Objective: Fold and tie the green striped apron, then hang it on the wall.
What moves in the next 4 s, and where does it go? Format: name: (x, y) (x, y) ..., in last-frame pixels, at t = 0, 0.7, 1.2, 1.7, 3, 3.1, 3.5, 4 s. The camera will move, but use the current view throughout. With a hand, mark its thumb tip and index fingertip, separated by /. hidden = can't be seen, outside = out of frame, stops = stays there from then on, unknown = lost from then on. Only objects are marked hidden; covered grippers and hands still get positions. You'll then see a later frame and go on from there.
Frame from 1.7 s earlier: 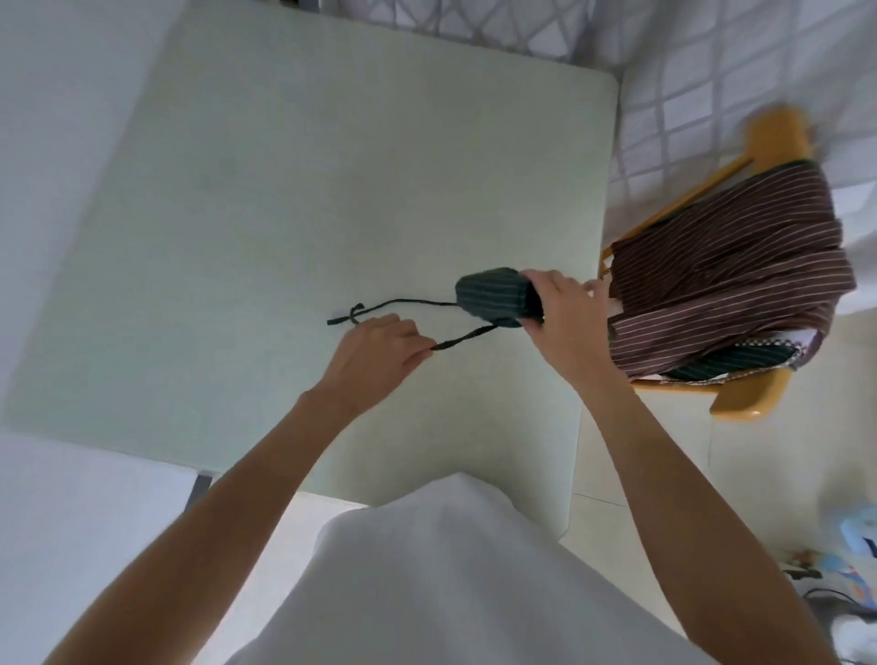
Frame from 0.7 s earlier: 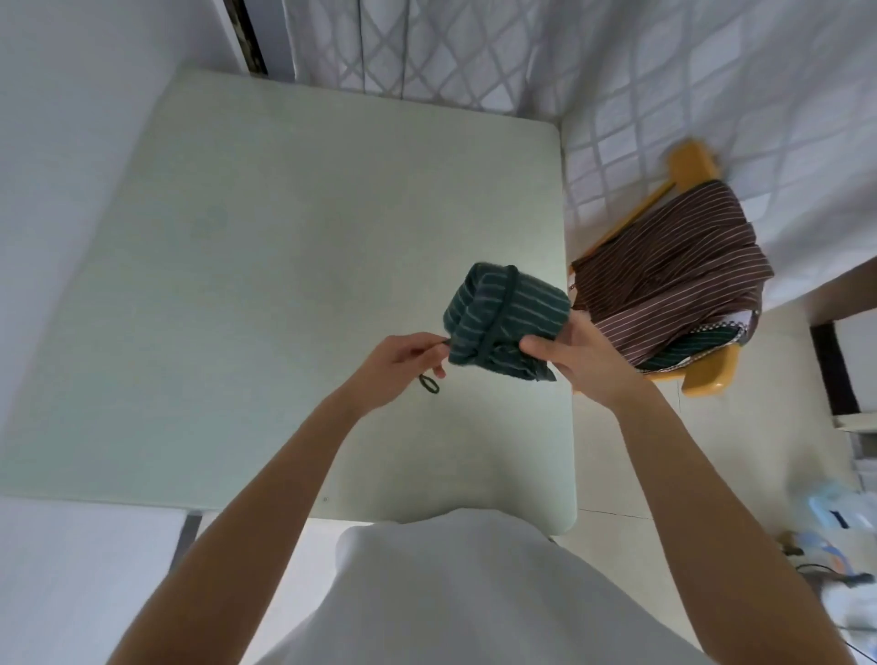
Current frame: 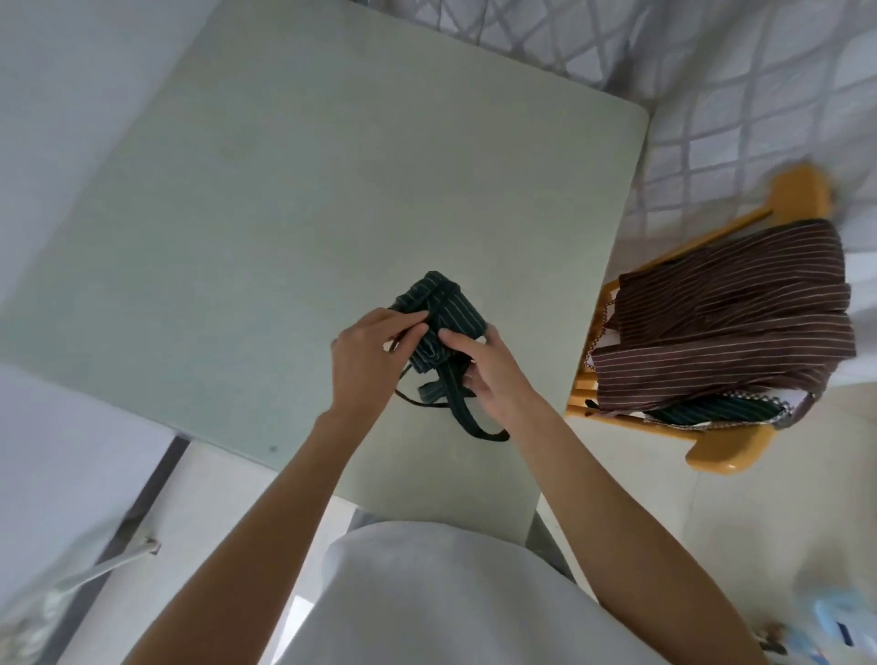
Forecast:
green striped apron: (440, 321) (453, 318) (458, 317) (439, 346) (410, 370) (408, 373) (397, 382) (390, 382)
left hand: (421, 324)/(422, 310) (422, 342)/(429, 332) (412, 372)/(412, 362) (392, 355)/(395, 347) (394, 360)/(399, 353) (397, 364)/(404, 349) (385, 369)/(384, 364) (369, 356)/(372, 363)
right hand: (435, 337)/(450, 322) (441, 338)/(435, 329) (453, 349)/(439, 351) (405, 362)/(409, 357) (410, 354)/(408, 349) (407, 358)/(406, 351) (393, 373)/(398, 368) (384, 374)/(391, 369)

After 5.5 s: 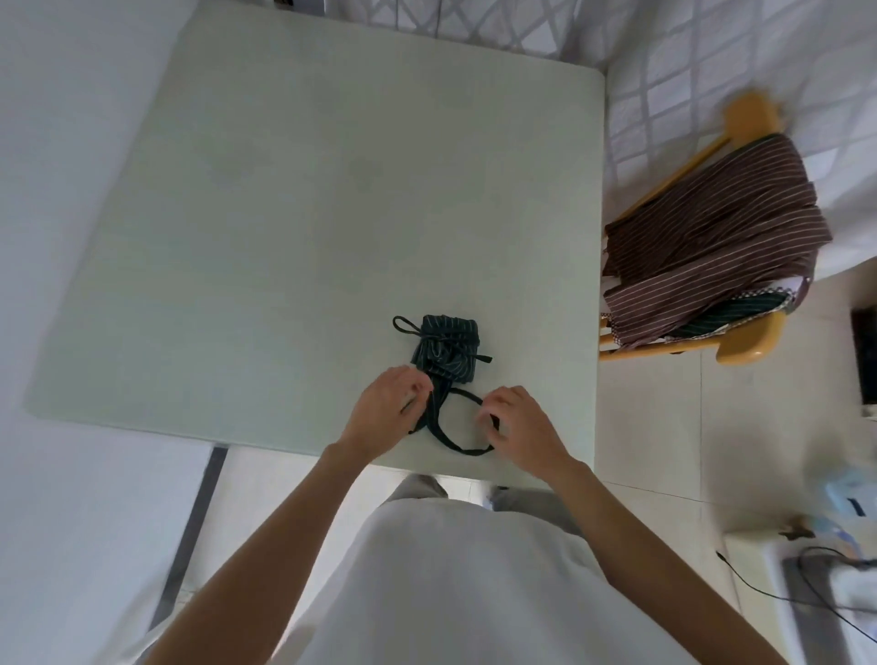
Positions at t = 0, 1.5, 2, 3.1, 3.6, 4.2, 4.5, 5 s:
green striped apron: (447, 350) outside hidden hidden hidden hidden hidden hidden

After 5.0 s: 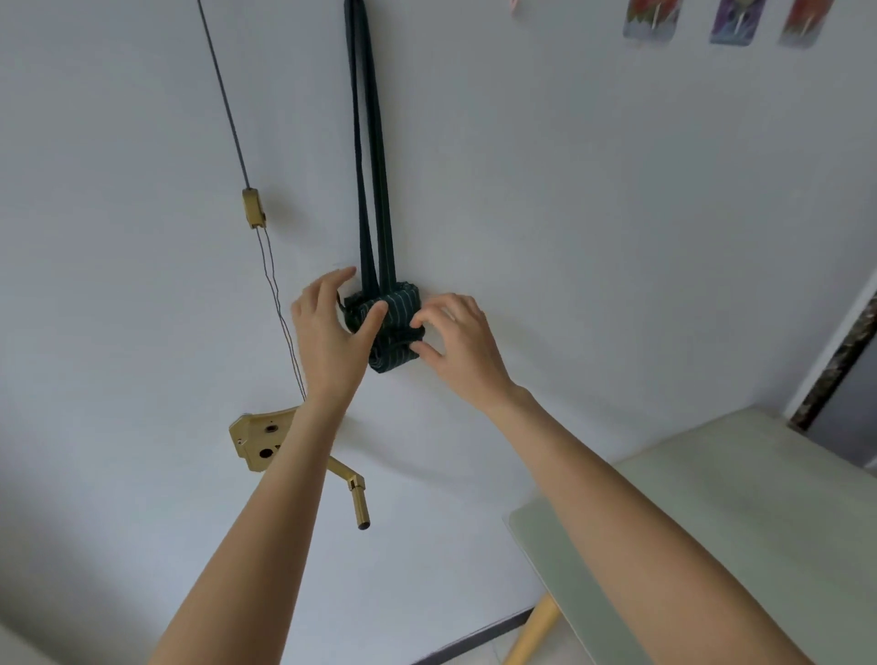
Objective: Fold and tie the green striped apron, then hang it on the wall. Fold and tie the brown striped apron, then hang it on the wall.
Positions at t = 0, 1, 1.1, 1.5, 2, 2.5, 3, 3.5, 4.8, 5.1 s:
left hand: (382, 302)/(357, 273) outside outside outside unknown
right hand: (418, 345)/(418, 328) outside outside unknown

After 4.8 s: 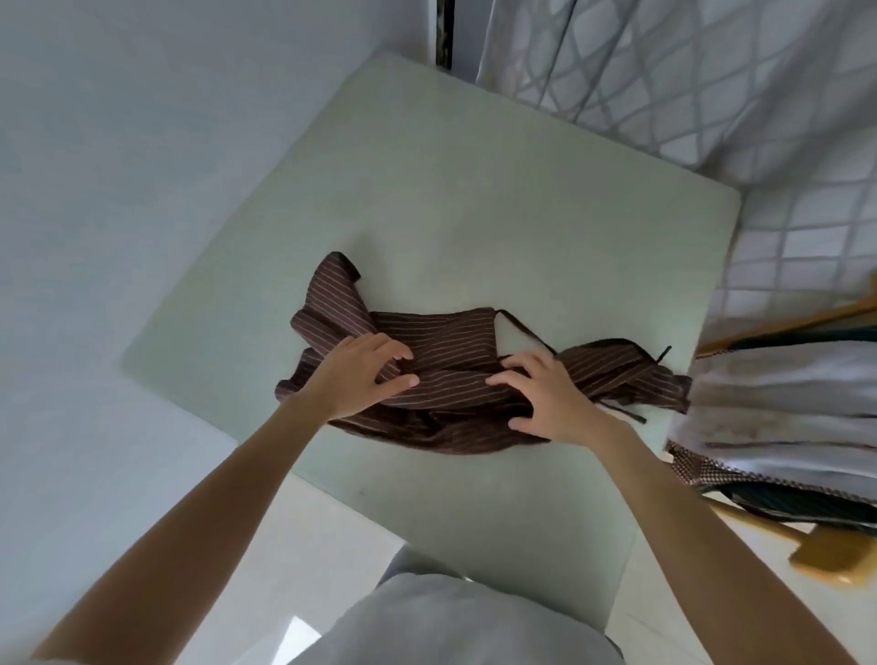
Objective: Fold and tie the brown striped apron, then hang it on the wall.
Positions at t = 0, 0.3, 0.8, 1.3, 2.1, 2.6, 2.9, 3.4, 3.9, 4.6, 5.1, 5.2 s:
brown striped apron: (452, 380) (442, 380) (430, 346) (447, 303) (444, 271) (446, 251) (451, 256) (459, 275) (477, 277) (500, 289) (461, 289) (457, 288)
left hand: (416, 379)/(411, 353) (392, 341)/(397, 298) (378, 265)/(374, 263) (414, 221)/(402, 200) (413, 201)/(388, 172) (460, 227)/(451, 222) (511, 359)/(526, 331) (493, 390)/(490, 369) (595, 391)/(593, 383) (519, 417)/(521, 394) (377, 416)/(379, 388) (376, 403)/(377, 384)
right hand: (510, 418)/(492, 383) (484, 320)/(481, 296) (483, 247)/(487, 242) (523, 200)/(515, 177) (462, 204)/(476, 169) (586, 331)/(595, 314) (580, 358)/(579, 346) (646, 345)/(650, 331) (678, 264)/(678, 259) (592, 387)/(590, 365) (477, 431)/(488, 392) (485, 411)/(490, 389)

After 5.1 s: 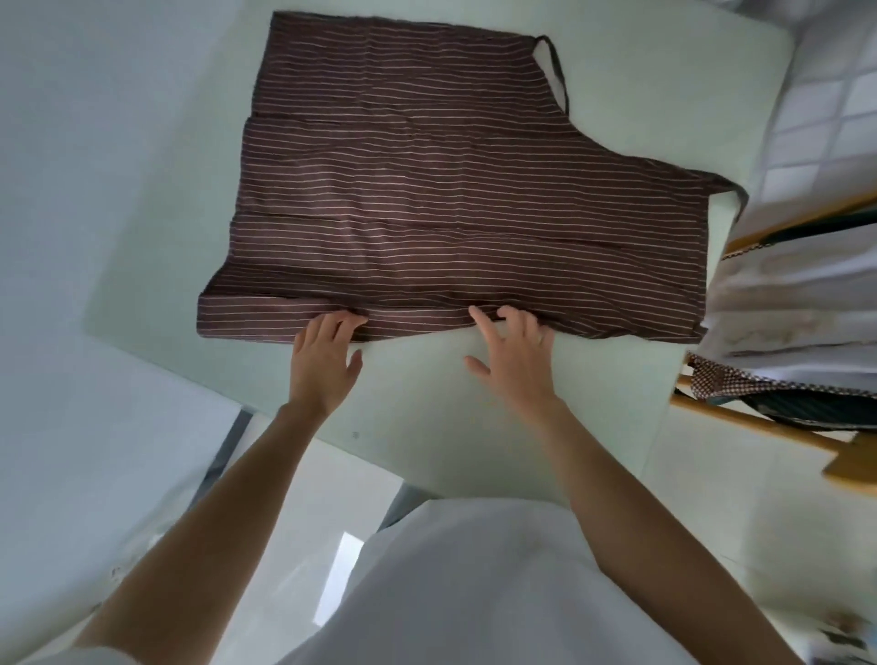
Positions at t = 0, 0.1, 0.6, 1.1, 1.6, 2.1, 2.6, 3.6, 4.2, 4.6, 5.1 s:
brown striped apron: (438, 199) (434, 198) (419, 194) (414, 197) (408, 217) (409, 238) (417, 280) (394, 270) (424, 219) (420, 222) (418, 202)
left hand: (360, 355)/(359, 325) (357, 342)/(356, 321) (335, 254)/(335, 236) (362, 306)/(364, 304) (348, 322)/(345, 320) (320, 352)/(317, 341) (296, 408)/(317, 402) (227, 253)/(231, 245) (308, 90)/(311, 93) (331, 99)/(326, 104) (394, 120)/(397, 116)
right hand: (472, 361)/(481, 317) (479, 338)/(483, 314) (496, 245)/(502, 229) (416, 348)/(432, 318) (409, 331)/(425, 314) (502, 347)/(491, 329) (518, 427)/(520, 421) (538, 246)/(549, 235) (531, 104)/(536, 107) (512, 100)/(526, 104) (520, 113)/(538, 102)

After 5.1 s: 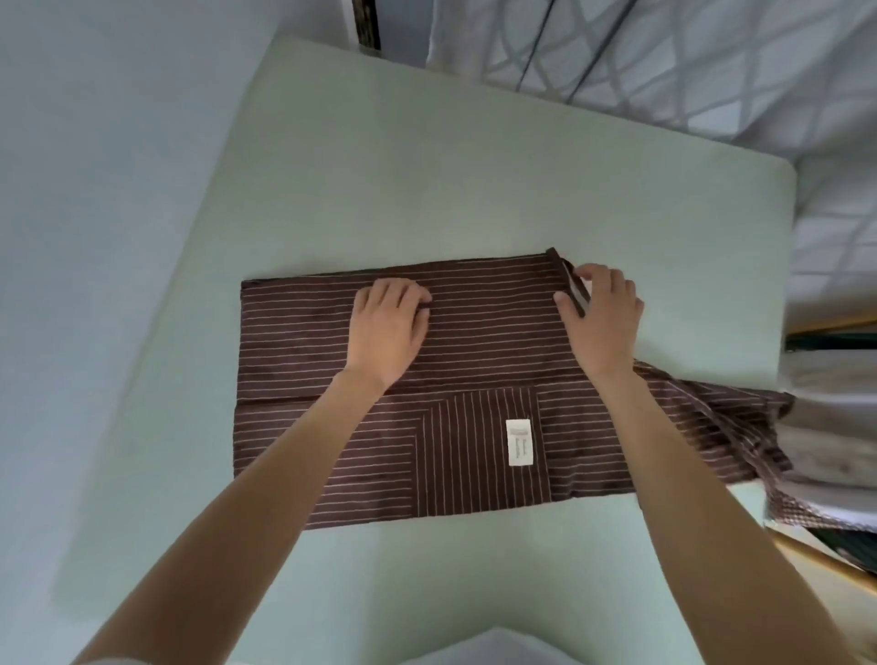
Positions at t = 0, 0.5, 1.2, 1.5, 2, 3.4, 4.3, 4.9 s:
brown striped apron: (459, 391) (476, 403) (530, 430) (564, 437) (557, 435) (463, 463) (474, 381) (478, 381)
left hand: (423, 308)/(424, 299) (604, 486)/(605, 417) (650, 468)/(612, 426) (732, 430)/(719, 416) (639, 486)/(627, 453) (296, 556)/(299, 541) (295, 353)/(292, 348) (537, 400)/(529, 356)
right hand: (562, 290)/(578, 274) (730, 471)/(752, 447) (813, 468)/(818, 470) (770, 501)/(771, 501) (720, 520)/(716, 509) (553, 531)/(551, 518) (501, 316)/(516, 305) (691, 401)/(721, 386)

